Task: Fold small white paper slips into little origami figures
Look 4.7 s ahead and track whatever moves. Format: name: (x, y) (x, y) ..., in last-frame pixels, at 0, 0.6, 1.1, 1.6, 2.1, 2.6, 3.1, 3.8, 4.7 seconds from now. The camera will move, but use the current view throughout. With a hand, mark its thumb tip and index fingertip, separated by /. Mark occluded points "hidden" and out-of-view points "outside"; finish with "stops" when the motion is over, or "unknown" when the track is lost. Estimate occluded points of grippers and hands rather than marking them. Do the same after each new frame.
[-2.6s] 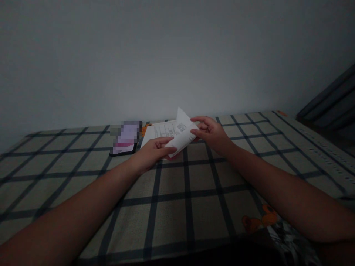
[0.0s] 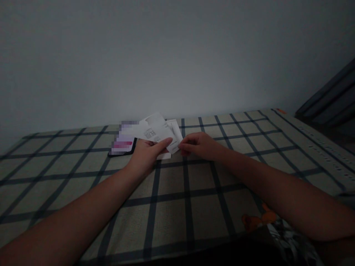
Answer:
folded white printed paper slip: (156, 132) (160, 133) (163, 136) (166, 138) (168, 141) (172, 143) (174, 145) (166, 138) (178, 151)
left hand: (174, 140)/(172, 135) (175, 143)/(174, 139) (176, 146)/(176, 140) (176, 147)/(177, 140) (176, 148)/(177, 141) (178, 148)/(178, 141) (179, 150)/(180, 143) (153, 123)/(170, 131) unknown
right hand: (179, 147)/(180, 152) (179, 147)/(182, 151) (179, 146)/(181, 148) (179, 144)/(183, 147) (181, 142)/(183, 146) (181, 139)/(184, 144) (184, 135)/(185, 140) (184, 155)/(181, 153) (184, 138)/(189, 143)

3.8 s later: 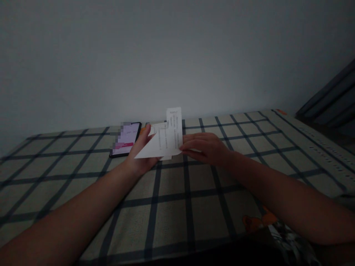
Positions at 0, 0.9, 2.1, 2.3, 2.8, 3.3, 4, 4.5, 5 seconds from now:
folded white printed paper slip: (166, 139) (178, 151) (185, 173) (186, 177) (182, 168) (172, 151) (172, 133) (182, 157) (178, 164)
right hand: (185, 155)/(181, 153) (184, 139)/(189, 144) (178, 148)/(179, 149) (178, 151)/(179, 153) (180, 150)/(181, 152) (186, 145)/(189, 146) (189, 136)/(192, 140) (191, 130)/(181, 129) (183, 140)/(186, 141)

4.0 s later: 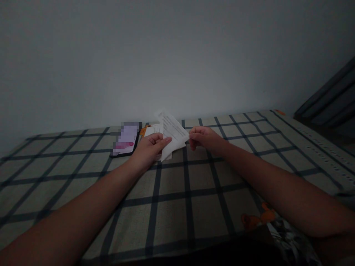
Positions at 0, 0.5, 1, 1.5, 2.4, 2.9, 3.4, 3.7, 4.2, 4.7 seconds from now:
folded white printed paper slip: (172, 133) (182, 157) (178, 164) (176, 172) (175, 175) (173, 176) (175, 174) (174, 175) (175, 174) (175, 171)
left hand: (171, 139)/(169, 141) (179, 156)/(179, 159) (176, 148)/(178, 148) (177, 148)/(176, 150) stops
right hand: (189, 136)/(192, 140) (191, 130)/(181, 129) (184, 140)/(186, 141) (179, 150)/(179, 147) stops

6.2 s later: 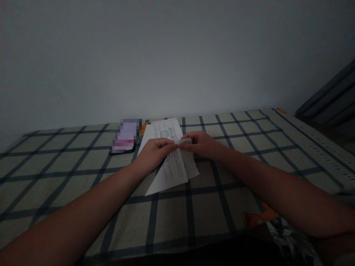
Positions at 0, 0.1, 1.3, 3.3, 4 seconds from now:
folded white printed paper slip: (175, 166) (175, 165) (175, 161) (174, 159) (176, 155)

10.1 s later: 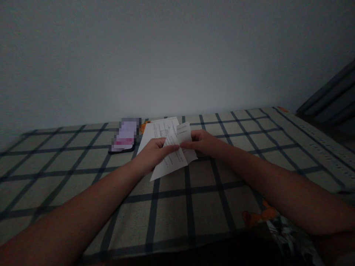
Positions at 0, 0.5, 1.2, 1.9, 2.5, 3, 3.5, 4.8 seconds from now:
folded white printed paper slip: (175, 152) (175, 153) (175, 150) (174, 148) (172, 149) (174, 145) (171, 145) (172, 142)
left hand: (180, 147)/(180, 147) (179, 145)/(179, 146) (179, 148)/(180, 148) (179, 147)/(180, 145) (179, 145)/(180, 141) (180, 149)/(180, 145) (180, 147)/(180, 138) (180, 148)/(179, 136)

